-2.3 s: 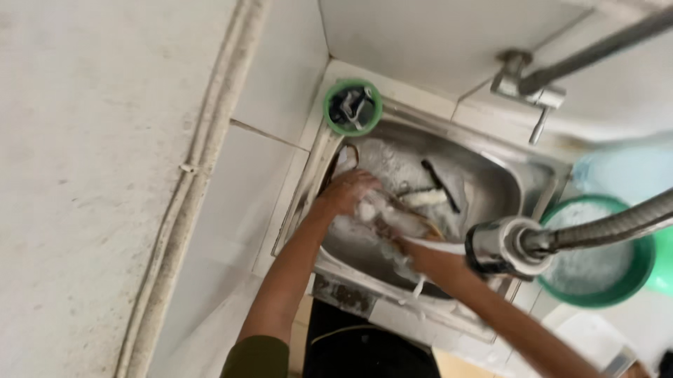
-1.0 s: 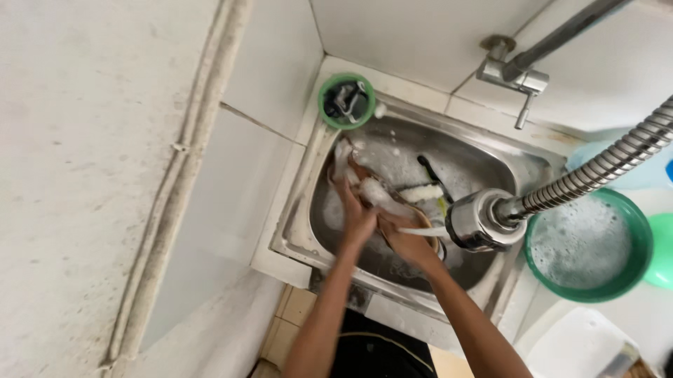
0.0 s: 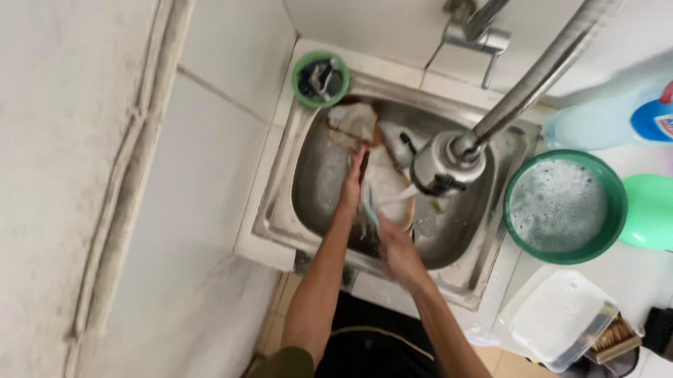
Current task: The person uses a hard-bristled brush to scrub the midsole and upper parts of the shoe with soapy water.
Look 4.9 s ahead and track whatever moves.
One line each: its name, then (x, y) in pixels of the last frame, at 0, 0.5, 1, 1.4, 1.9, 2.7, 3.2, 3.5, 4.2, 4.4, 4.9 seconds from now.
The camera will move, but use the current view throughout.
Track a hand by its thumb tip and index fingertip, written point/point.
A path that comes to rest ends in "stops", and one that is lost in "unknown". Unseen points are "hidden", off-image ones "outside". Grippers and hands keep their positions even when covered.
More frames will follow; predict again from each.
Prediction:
tan and brown sneaker: (381, 178) (384, 187) (374, 176) (369, 172) (379, 179) (392, 188) (388, 190) (388, 185) (383, 188) (379, 182) (387, 187)
light blue scrub brush: (371, 212) (380, 232) (378, 227) (376, 223) (375, 211) (359, 205) (355, 207) (356, 203) (381, 210) (373, 212) (361, 187)
left hand: (360, 159)/(364, 139) (373, 181)/(357, 160) (377, 190)/(354, 168) (361, 186)/(355, 172) (376, 195)/(373, 170) (363, 205)/(362, 174) (359, 220)/(365, 174) (360, 202)/(365, 171) (349, 182)/(335, 166) (340, 167)/(335, 151) (344, 165)/(354, 150)
right hand: (385, 234)/(372, 229) (394, 242)/(383, 233) (380, 224)/(369, 220) (392, 234)/(378, 227) (402, 228)/(390, 222) (377, 222)/(381, 225) (369, 224)/(373, 226) (377, 220)/(379, 229) (401, 220)/(393, 212) (387, 224)/(374, 214) (377, 207)/(368, 197)

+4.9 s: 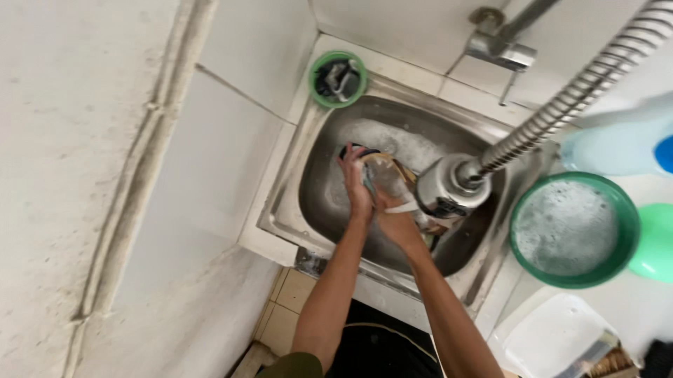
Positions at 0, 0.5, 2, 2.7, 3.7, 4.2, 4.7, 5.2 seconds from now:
tan and brown sneaker: (395, 187) (396, 183) (404, 196) (397, 196) (383, 196) (383, 193) (379, 190) (391, 210)
light blue scrub brush: (369, 184) (380, 211) hidden (440, 250) (444, 204) (431, 213) (418, 222) (407, 230)
left hand: (353, 161)/(365, 147) (373, 166)/(364, 147) (363, 188)/(379, 148) (392, 183)/(391, 187) (371, 204)/(368, 205) (366, 166)/(372, 140) (371, 176)/(382, 156) (338, 207)/(338, 182)
right hand: (383, 206)/(376, 194) (389, 223)/(381, 207) (390, 238)/(387, 227) (442, 285)/(433, 270) (438, 213)/(448, 210) (374, 196)/(377, 200) (388, 202)/(393, 207) (414, 253)/(417, 255)

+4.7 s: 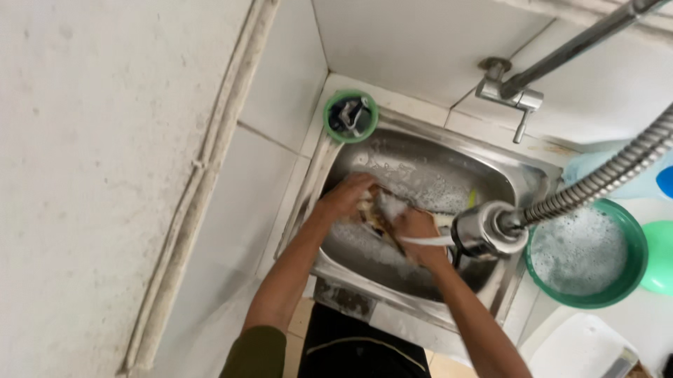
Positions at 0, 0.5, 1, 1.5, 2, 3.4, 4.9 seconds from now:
tan and brown sneaker: (391, 218) (402, 236) (394, 246) (387, 248) (396, 251) (390, 240) (392, 240)
light blue scrub brush: (430, 245) (420, 254) (389, 246) (325, 218) (362, 229) (354, 225) (470, 235)
left hand: (385, 207)/(392, 185) (350, 235)/(349, 211) (340, 227)/(338, 213) (310, 190)/(324, 168) (332, 210)/(329, 210) (300, 185)/(317, 211) (386, 263)/(400, 231)
right hand: (400, 230)/(404, 233) (430, 279)/(431, 280) (397, 282)/(390, 256) (341, 253)/(337, 227) (370, 262)/(365, 238) (366, 268)/(360, 244) (406, 226)/(395, 226)

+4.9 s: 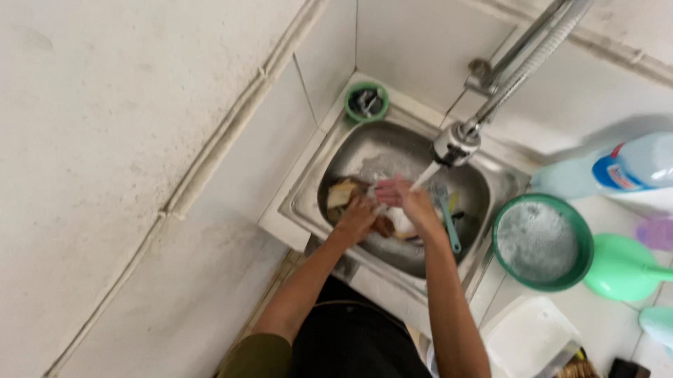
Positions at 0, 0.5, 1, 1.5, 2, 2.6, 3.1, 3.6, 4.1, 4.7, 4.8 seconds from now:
light blue scrub brush: (449, 223) (449, 223) (449, 223) (449, 223) (449, 223) (435, 205) (394, 213) (357, 202) (435, 197) stops
left hand: (372, 235)/(389, 207) (387, 173)/(379, 194) (366, 203)/(361, 174) (356, 212)/(356, 193) (354, 189)/(352, 178) (395, 179)/(381, 201) (346, 164)/(374, 163) (318, 161)/(334, 179) (399, 206)/(388, 213) (386, 174)/(381, 192) (385, 177)/(380, 191)
right hand: (396, 176)/(386, 186) (390, 147)/(390, 162) (407, 168)/(388, 175) (386, 232)/(394, 223) (398, 165)/(382, 173) (416, 201)/(426, 192) (401, 239)/(395, 217) (362, 220)/(358, 203) (399, 192)/(395, 194) (396, 168)/(390, 178) (399, 169)/(394, 178)

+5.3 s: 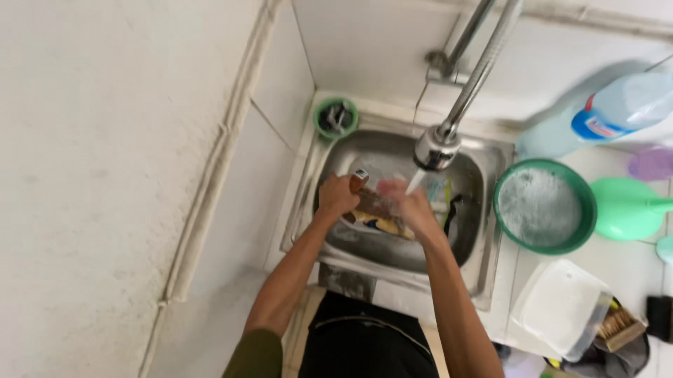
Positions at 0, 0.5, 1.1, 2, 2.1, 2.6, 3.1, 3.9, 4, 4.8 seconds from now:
tan and brown sneaker: (375, 210) (383, 195) (379, 193) (381, 198) (379, 199) (382, 202) (386, 208) (386, 204) (386, 206) (376, 187)
left hand: (360, 196)/(355, 186) (363, 175)/(362, 178) (353, 177)/(354, 173) (394, 229)/(388, 168) (389, 228)/(387, 170) (397, 227)/(405, 203) (424, 239)/(422, 191) (357, 178)/(376, 193) (371, 173)/(374, 190) (355, 158)/(358, 173)
right hand: (389, 178)/(378, 177) (391, 182)/(383, 200) (382, 172)/(389, 173) (438, 197)/(441, 194) (452, 203)/(459, 200) (396, 165)/(383, 180) (393, 177)/(382, 177) (407, 236)/(422, 203) (408, 229)/(422, 203) (407, 191)/(418, 182)

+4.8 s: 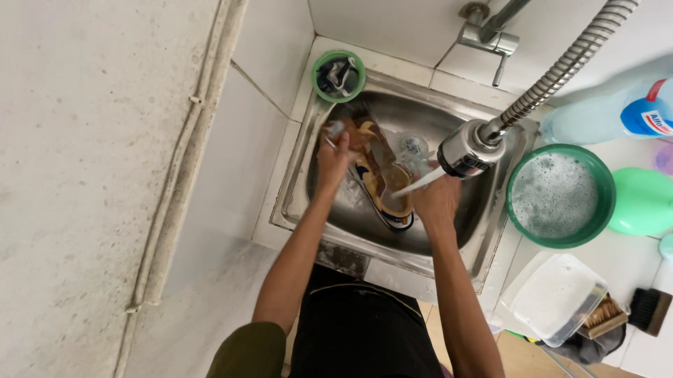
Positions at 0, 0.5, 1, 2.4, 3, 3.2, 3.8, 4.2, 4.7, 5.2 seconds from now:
tan and brown sneaker: (379, 173) (373, 171) (376, 170) (381, 177) (381, 164) (380, 157) (381, 170) (380, 164) (386, 167) (386, 164)
light blue scrub brush: hidden (410, 199) (418, 226) (432, 205) hidden hidden hidden hidden hidden (377, 184)
left hand: (357, 138)/(359, 155) (379, 198)/(360, 170) (409, 173)/(415, 178) (390, 196)/(362, 154) (398, 172)/(359, 143) (382, 153)/(358, 129) (379, 152)/(355, 131) (381, 134)/(356, 126) (384, 146)/(361, 128) (374, 143)/(370, 123)
right hand: (412, 178)/(424, 168) (429, 220)/(425, 210) (428, 236)/(415, 223) (449, 226)/(439, 217) (387, 225)/(386, 200) (380, 196)/(379, 190) (382, 167)/(379, 143) (386, 179)/(382, 169) (384, 177)/(379, 191) (387, 202)/(383, 185)

